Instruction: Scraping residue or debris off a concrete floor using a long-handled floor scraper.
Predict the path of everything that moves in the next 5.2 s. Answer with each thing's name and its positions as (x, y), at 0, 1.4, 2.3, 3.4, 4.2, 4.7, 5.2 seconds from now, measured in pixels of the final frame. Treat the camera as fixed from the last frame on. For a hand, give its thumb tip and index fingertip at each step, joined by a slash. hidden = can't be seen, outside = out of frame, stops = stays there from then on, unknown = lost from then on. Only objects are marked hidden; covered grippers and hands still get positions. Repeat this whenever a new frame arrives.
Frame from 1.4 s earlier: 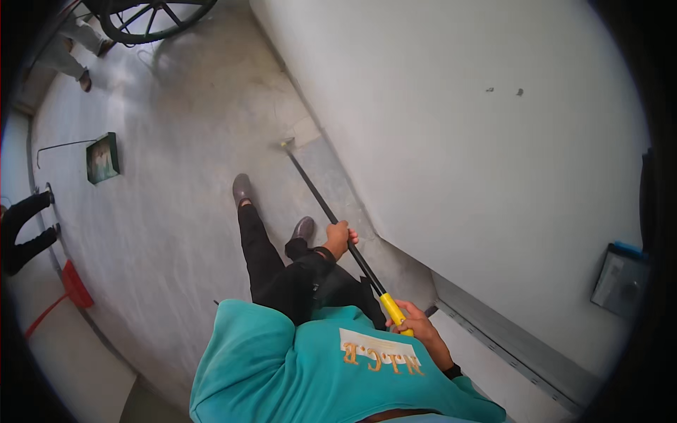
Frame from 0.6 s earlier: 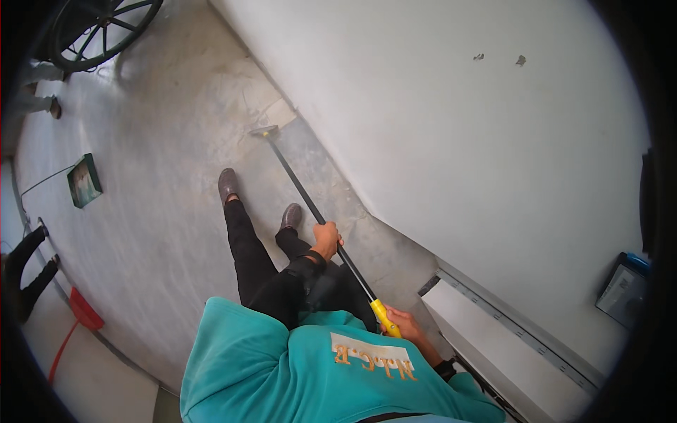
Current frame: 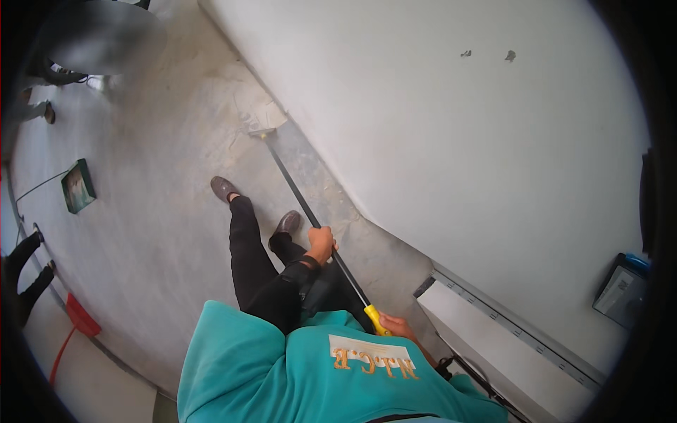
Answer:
long-handled floor scraper with yellow grip: (322, 233) (328, 228) (332, 221) (332, 230) (322, 223) (332, 234) (328, 234)
left hand: (328, 227)/(328, 230) (330, 215)/(331, 219) (331, 205)/(333, 213) (333, 213)/(335, 218) (325, 201)/(323, 207) (333, 220)/(335, 223) (328, 219)/(329, 224)
right hand: (383, 316)/(374, 308) (374, 312)/(364, 310) (385, 301)/(372, 306) (389, 306)/(378, 311) (375, 302)/(367, 311) (390, 312)/(380, 316) (384, 312)/(371, 313)

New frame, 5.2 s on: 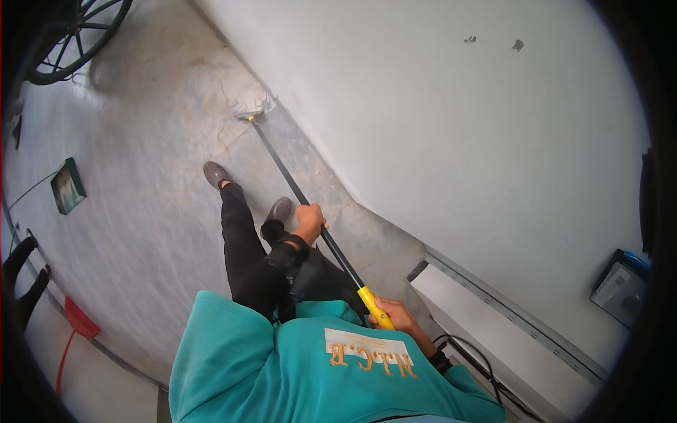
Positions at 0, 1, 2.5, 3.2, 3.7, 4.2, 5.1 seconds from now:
long-handled floor scraper with yellow grip: (318, 224) (316, 224) (297, 214) (294, 221) (309, 220) (307, 210) (316, 213)
left hand: (317, 209)/(319, 214) (318, 211)/(321, 215) (303, 211)/(308, 215) (291, 203)/(298, 206) (307, 204)/(308, 207) (310, 198)/(306, 205) (314, 195)/(313, 202)
right hand: (379, 301)/(366, 303) (376, 303)/(365, 309) (366, 296)/(352, 293) (363, 297)/(351, 292) (373, 293)/(360, 290) stops

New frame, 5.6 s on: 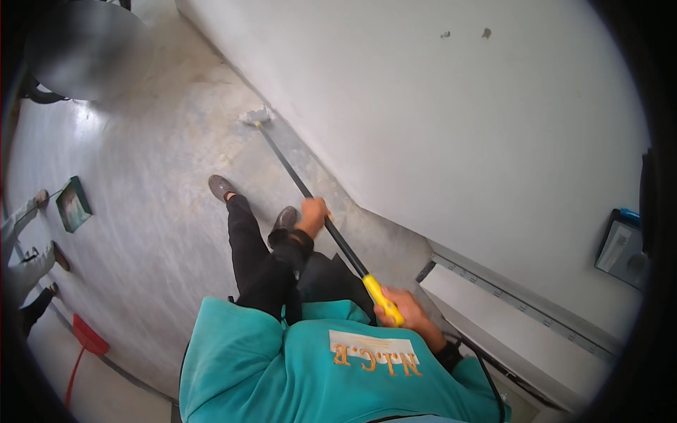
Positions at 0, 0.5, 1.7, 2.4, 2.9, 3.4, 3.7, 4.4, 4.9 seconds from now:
long-handled floor scraper with yellow grip: (326, 222) (318, 216) (236, 235) (158, 226) (158, 227) (154, 233) (165, 222) (163, 208) (188, 220)
left hand: (321, 205)/(318, 208) (314, 202)/(314, 210) (248, 244)/(244, 249) (169, 229)/(165, 231) (177, 214)/(173, 219) (175, 222)/(172, 226) (191, 202)/(190, 210) (186, 200)/(182, 202) (205, 209)/(201, 212)
right hand: (385, 284)/(377, 292) (381, 291)/(367, 299) (243, 349)/(233, 344) (124, 320)/(117, 310) (123, 310)/(119, 296) (121, 317)/(119, 304) (129, 306)/(125, 292) (124, 287)/(118, 277) (160, 302)/(151, 296)

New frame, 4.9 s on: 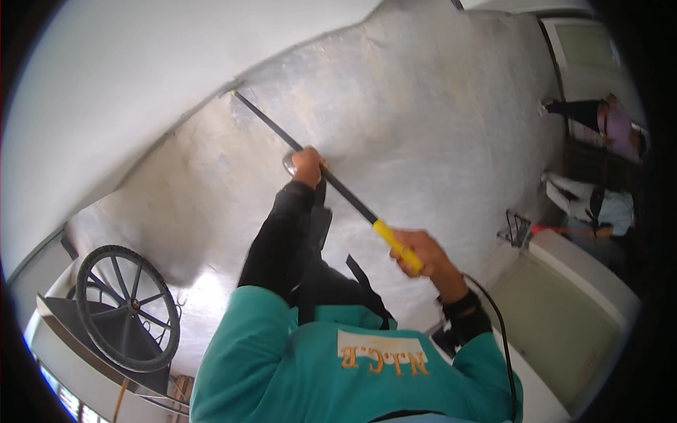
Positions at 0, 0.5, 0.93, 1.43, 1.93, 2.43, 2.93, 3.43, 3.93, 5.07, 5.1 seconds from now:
long-handled floor scraper with yellow grip: (326, 174) (322, 186) (319, 178) (318, 176) (318, 187) (328, 142) (326, 98) (316, 44) (310, 35) (381, 11) (382, 11)
left hand: (320, 158)/(322, 164) (314, 163)/(314, 163) (307, 156)/(311, 160) (305, 156)/(305, 156) (304, 163)/(308, 164) (322, 138)/(326, 139) (332, 87)/(339, 89) (337, 34)/(339, 37) (309, 28)/(314, 28) (373, 4)/(374, 5) (373, 5)/(376, 4)
right hand: (399, 234)/(390, 243) (398, 243)/(385, 251) (394, 233)/(381, 242) (393, 235)/(385, 246) (392, 241)/(382, 252) (429, 180)/(419, 195) (450, 90)/(458, 112) outside outside outside outside

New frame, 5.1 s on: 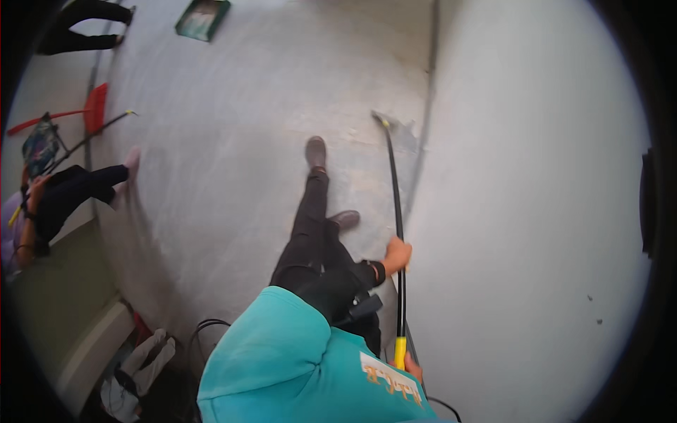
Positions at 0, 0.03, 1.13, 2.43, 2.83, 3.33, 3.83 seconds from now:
long-handled floor scraper with yellow grip: (400, 239) (398, 241) (400, 245) (368, 248) (372, 255) (372, 241) (386, 206)
left hand: (411, 244)/(408, 246) (409, 245)/(408, 249) (404, 226)/(404, 232) (374, 251)/(369, 255) (377, 264)/(376, 267) (375, 243)/(375, 249) (391, 194)/(391, 196)
right hand: (411, 352)/(395, 360) (409, 354)/(393, 363) (456, 336)/(442, 347) (367, 358)/(369, 346) (374, 369)/(372, 361) (373, 348)/(369, 337) (386, 305)/(377, 298)

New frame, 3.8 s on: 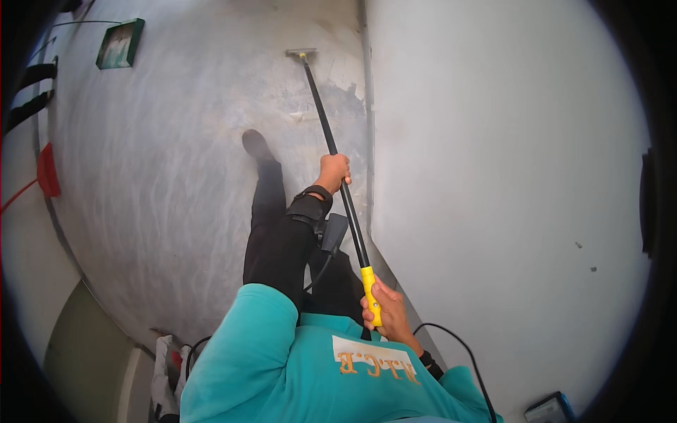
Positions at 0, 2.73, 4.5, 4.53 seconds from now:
long-handled floor scraper with yellow grip: (343, 183) (317, 178) (313, 188) (313, 189)
left hand: (344, 159)/(344, 162) (328, 166)/(328, 170) (323, 189)/(323, 195) (320, 186)/(320, 191)
right hand: (381, 292)/(370, 282) (375, 283)/(363, 282) (359, 320)/(349, 329) (362, 316)/(350, 326)

